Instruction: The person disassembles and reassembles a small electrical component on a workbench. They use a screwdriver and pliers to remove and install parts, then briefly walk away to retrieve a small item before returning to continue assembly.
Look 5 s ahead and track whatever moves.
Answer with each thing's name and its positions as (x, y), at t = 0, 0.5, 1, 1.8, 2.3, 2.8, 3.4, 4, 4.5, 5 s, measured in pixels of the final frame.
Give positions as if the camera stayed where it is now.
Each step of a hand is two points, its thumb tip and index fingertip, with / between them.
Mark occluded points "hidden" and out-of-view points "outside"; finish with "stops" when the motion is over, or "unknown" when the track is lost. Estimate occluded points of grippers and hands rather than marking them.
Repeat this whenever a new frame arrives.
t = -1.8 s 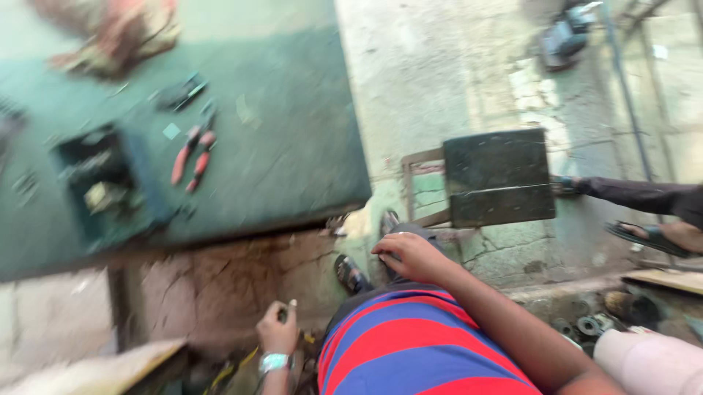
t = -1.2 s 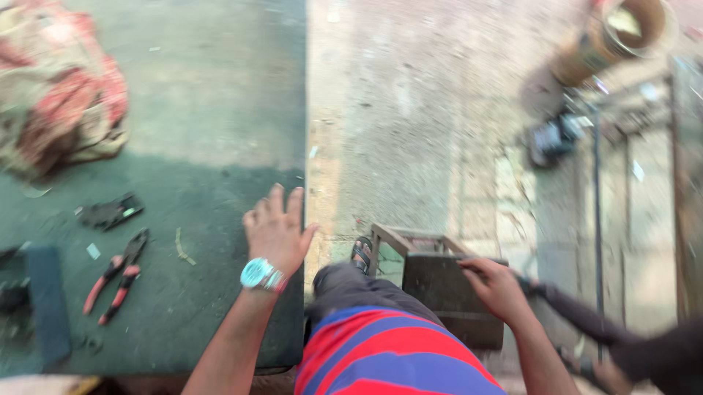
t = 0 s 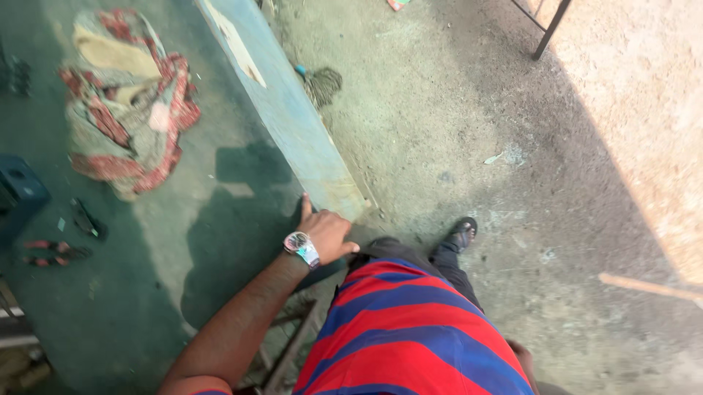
small wooden stick: hidden hidden hidden hidden (212, 24) (255, 26) (143, 120) (213, 205) (257, 294) (166, 281)
left hand: (355, 248)/(342, 232) (346, 93)/(336, 80) (259, 22)/outside (245, 215)/(199, 229) (257, 234)/(211, 251) unknown
right hand: (501, 327)/(494, 321) (516, 108)/(511, 106) (433, 50)/(430, 49) (213, 36)/(211, 32) (205, 27)/(203, 24) (246, 9)/(242, 9) (143, 114)/(136, 126) (210, 225)/(214, 235) (248, 288)/(249, 310) (167, 282)/(159, 293)

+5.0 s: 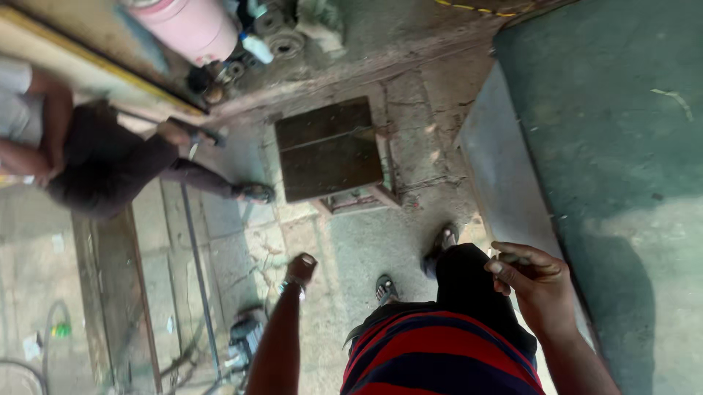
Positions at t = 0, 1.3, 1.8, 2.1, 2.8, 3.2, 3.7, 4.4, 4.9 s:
small wooden stick: (494, 261) hidden hidden outside outside outside outside outside hidden
left hand: (329, 253)/(323, 252) (608, 122)/(607, 113) (689, 123)/(685, 124) outside outside outside outside outside outside
right hand: (492, 262)/(491, 244) outside outside outside outside outside outside outside outside

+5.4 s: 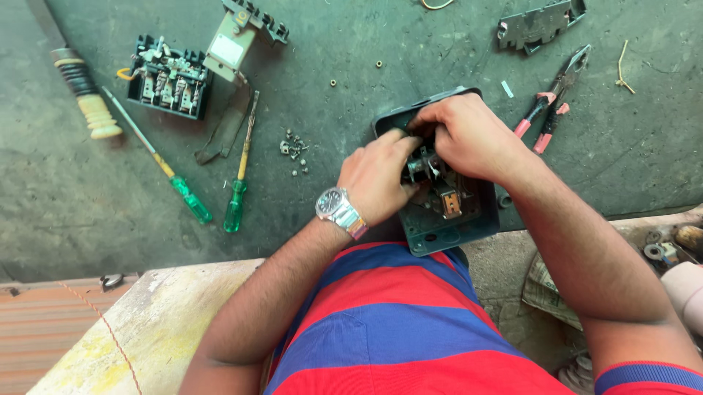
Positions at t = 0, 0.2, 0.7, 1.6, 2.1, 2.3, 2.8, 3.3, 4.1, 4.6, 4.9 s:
dark metal switch box with contact block: (437, 173) (436, 169) (442, 166) (452, 163) (416, 177) (418, 158) (412, 177) (401, 181) (413, 184) stops
left hand: (415, 188)/(418, 142) (416, 186)/(417, 149) (424, 189)/(419, 160) (426, 191)/(426, 155) (422, 186)/(430, 146) (422, 179)/(421, 137) (418, 196)/(401, 158) (404, 196)/(407, 151) (413, 199)/(396, 170) stops
right hand: (442, 131)/(415, 123) (431, 132)/(415, 124) (426, 130)/(423, 115) (398, 60)/(398, 48) (443, 96)/(448, 81) (462, 96)/(460, 82) (419, 120)/(409, 113) (388, 131)/(374, 119) (389, 151)/(381, 143) (394, 148)/(383, 145) (398, 160)/(389, 152)

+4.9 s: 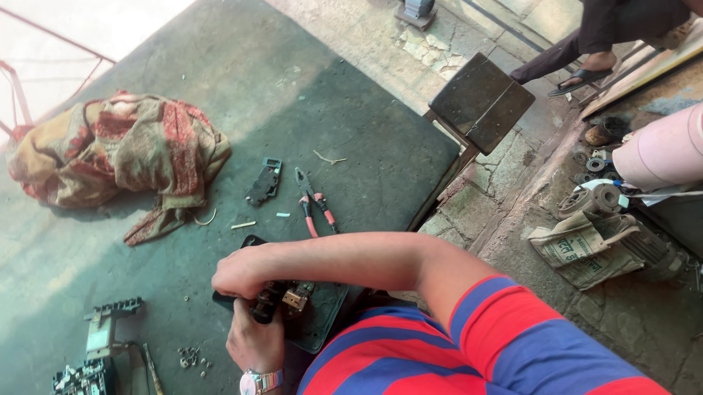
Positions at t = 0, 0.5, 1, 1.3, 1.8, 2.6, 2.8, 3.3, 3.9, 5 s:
dark metal switch box with contact block: (283, 297) (288, 300) (278, 305) (278, 309) (281, 311) (279, 309) (280, 307) (283, 301) (271, 296) (268, 302)
small wooden stick: (243, 225) (243, 225) (243, 225) (243, 225) (243, 225) (243, 225) (247, 249) (238, 253) (250, 300) (261, 309)
left hand: (279, 305)/(251, 299) (272, 329)/(259, 308) (280, 335)/(265, 315) (280, 341)/(266, 323) (279, 341)/(268, 326) (276, 338)/(267, 320) (278, 339)/(267, 317) (281, 336)/(273, 318) (270, 331)/(266, 323) (270, 331)/(266, 315)
right hand: (253, 291)/(247, 292) (260, 302)/(248, 301) (261, 301)/(252, 302) (266, 310)/(259, 306) (272, 312)/(265, 309) (235, 255)/(230, 259) (248, 250)/(241, 244) (237, 257)/(229, 254) (260, 294)/(247, 289) (264, 303)/(262, 300)

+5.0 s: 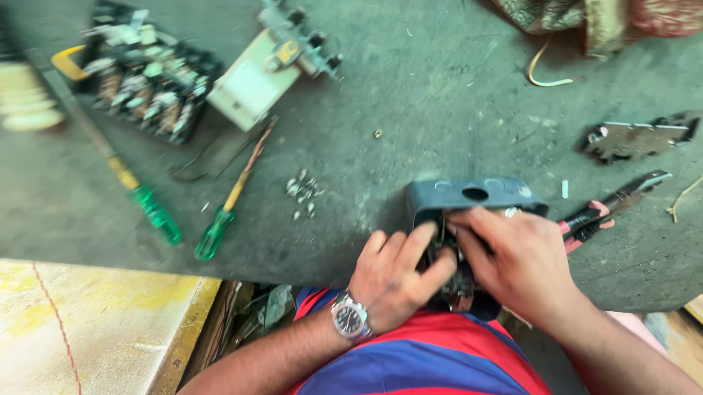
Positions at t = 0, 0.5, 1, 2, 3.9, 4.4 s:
dark metal switch box with contact block: (467, 247) (460, 287) (439, 279) (464, 230) (468, 249) (524, 284)
green-handled screwdriver with rusty shaft: (233, 195) (233, 195) (233, 195) outside (438, 265) (465, 277)
left hand: (432, 272)/(447, 254) (421, 282)/(452, 258) (410, 265)/(428, 248) (418, 229)/(434, 209) (448, 223)/(439, 192) (496, 295)/(505, 245)
right hand: (458, 236)/(456, 223) (465, 241)/(453, 226) (413, 354)/(392, 339) outside (434, 318)/(446, 308) (456, 335)/(471, 327)

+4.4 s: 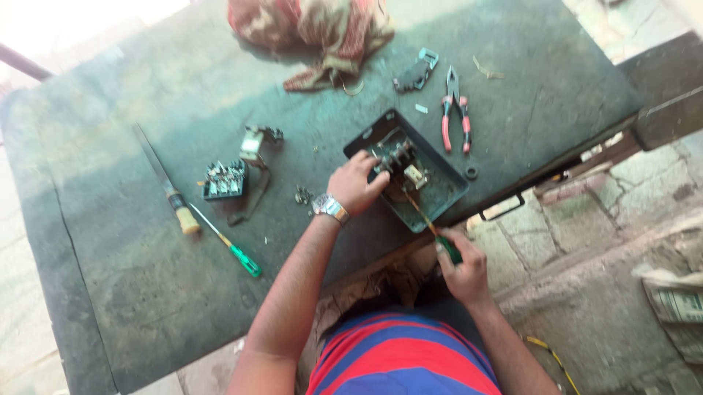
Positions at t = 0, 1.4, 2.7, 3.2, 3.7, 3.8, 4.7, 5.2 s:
dark metal switch box with contact block: (406, 170) (402, 173) (398, 177) (402, 188) (414, 198) (416, 198) (407, 193) (406, 187)
green-handled screwdriver with rusty shaft: (431, 225) (430, 227) (427, 233) (428, 237) (426, 240) (427, 240) (425, 240) (421, 236)
left hand: (388, 177)/(379, 163) (383, 180)/(375, 164) (383, 186)/(377, 169) (384, 190)/(378, 175) (387, 185)/(377, 183) (386, 184)/(377, 184) (386, 195)/(377, 178) (380, 184)/(372, 166)
right hand: (440, 246)/(441, 232) (431, 244)/(441, 230) (430, 243)/(435, 233) (428, 246)/(439, 240) (423, 251)/(437, 243) (426, 248)/(436, 243) (422, 252)/(434, 243) (419, 249)/(430, 241)

